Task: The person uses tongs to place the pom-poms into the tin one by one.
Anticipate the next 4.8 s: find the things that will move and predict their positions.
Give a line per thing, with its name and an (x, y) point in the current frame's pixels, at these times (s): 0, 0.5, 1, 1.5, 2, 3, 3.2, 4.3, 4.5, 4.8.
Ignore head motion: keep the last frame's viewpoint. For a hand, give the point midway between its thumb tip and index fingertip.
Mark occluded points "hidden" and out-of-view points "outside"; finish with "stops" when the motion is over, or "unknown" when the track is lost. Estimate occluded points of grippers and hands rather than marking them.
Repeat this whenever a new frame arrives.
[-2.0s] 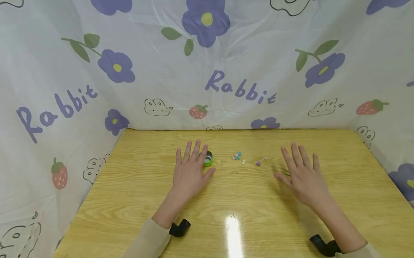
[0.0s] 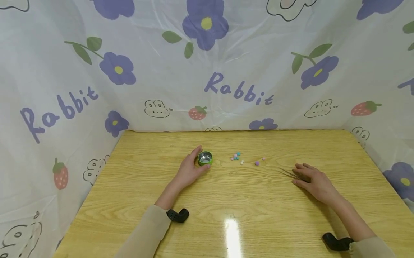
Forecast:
metal tweezers: (292, 174) (291, 174) (292, 174) (296, 167) (292, 166) (282, 164) (281, 163) stops
right hand: (285, 174) (287, 176) (287, 175) (289, 168) (287, 167) (277, 164) (274, 164) stops

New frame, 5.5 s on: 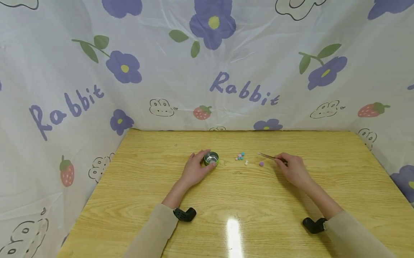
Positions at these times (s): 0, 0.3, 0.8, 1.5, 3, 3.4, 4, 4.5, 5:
metal tweezers: (274, 158) (260, 151) (238, 149) (226, 157) (242, 153) (260, 154) (279, 158) (281, 166) (278, 167)
small pink pom-pom: (259, 153) (246, 147) (224, 146) (212, 155) hidden hidden hidden hidden hidden
right hand: (267, 159) (255, 153) (233, 151) (221, 158) (236, 155) (254, 155) (273, 159) (275, 166) (272, 167)

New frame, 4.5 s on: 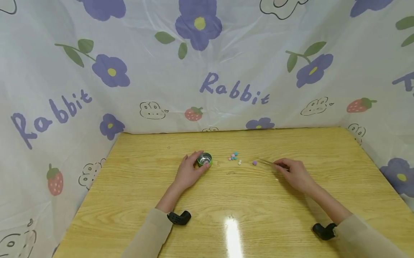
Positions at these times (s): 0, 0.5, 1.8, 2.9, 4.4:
metal tweezers: (274, 164) (271, 166) (269, 166) (262, 157) (226, 155)
purple pom-pom: (254, 163) (254, 163) (255, 163) (248, 154) (211, 153)
right hand: (268, 165) (265, 166) (264, 167) (257, 159) (222, 157)

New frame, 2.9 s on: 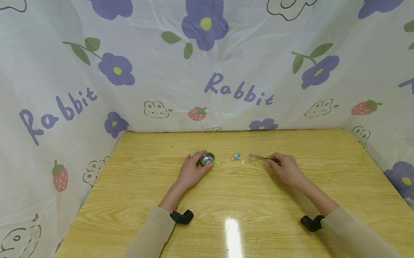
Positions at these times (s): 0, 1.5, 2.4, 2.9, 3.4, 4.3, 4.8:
metal tweezers: (265, 158) (229, 155) (224, 158) (229, 158) (242, 155) (258, 164) (256, 166)
purple pom-pom: (251, 155) (215, 153) (210, 158) hidden hidden hidden hidden
right hand: (260, 160) (225, 157) (220, 159) (223, 159) (238, 157) (254, 164) (253, 166)

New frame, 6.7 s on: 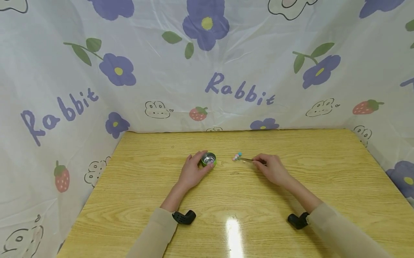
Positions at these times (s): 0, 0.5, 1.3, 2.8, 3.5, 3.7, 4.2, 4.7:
metal tweezers: (251, 160) (241, 157) (225, 156) (233, 158) (251, 153) (252, 154) stops
pale yellow pom-pom: (236, 158) (226, 154) (210, 155) hidden hidden hidden hidden hidden
right hand: (246, 161) (236, 159) (220, 158) (227, 159) (244, 154) (247, 156) stops

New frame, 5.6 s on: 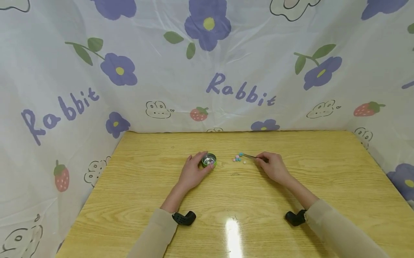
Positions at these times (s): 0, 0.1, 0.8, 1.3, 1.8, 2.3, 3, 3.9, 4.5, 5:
metal tweezers: (254, 157) (254, 157) (249, 154) (240, 154) (230, 156) (225, 159) (231, 159) (260, 162) stops
turquoise pom-pom: (241, 154) (240, 154) (234, 150) (225, 151) (215, 153) (210, 156) (212, 159) stops
right hand: (249, 158) (249, 158) (243, 155) (235, 156) (226, 157) (220, 160) (226, 161) (254, 163) stops

